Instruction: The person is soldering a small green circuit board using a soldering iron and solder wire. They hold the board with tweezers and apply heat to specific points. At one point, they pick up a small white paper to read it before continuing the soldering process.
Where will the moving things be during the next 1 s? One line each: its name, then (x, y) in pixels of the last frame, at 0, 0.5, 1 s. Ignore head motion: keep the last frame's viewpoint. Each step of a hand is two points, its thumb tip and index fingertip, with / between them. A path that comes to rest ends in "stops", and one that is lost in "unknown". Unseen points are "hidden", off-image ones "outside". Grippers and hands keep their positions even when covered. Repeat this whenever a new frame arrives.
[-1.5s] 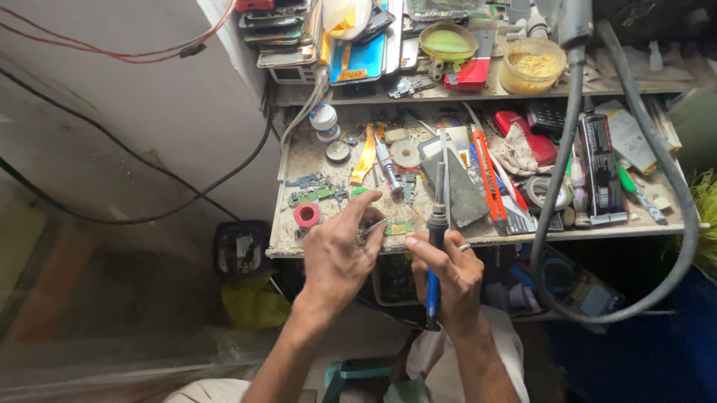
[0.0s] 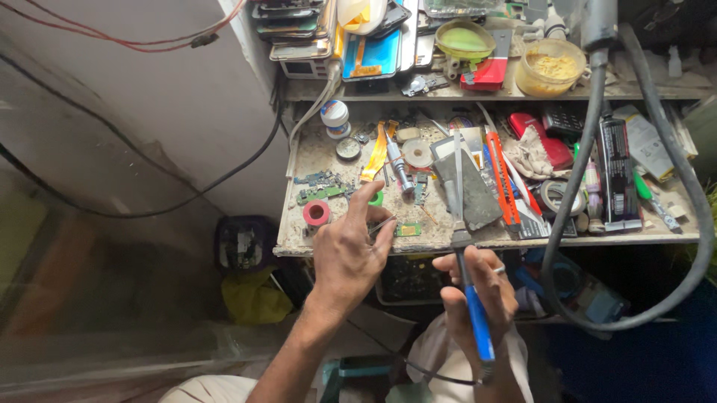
right hand: (441, 290)/(466, 248) (439, 271)/(441, 256) (453, 269)/(447, 257)

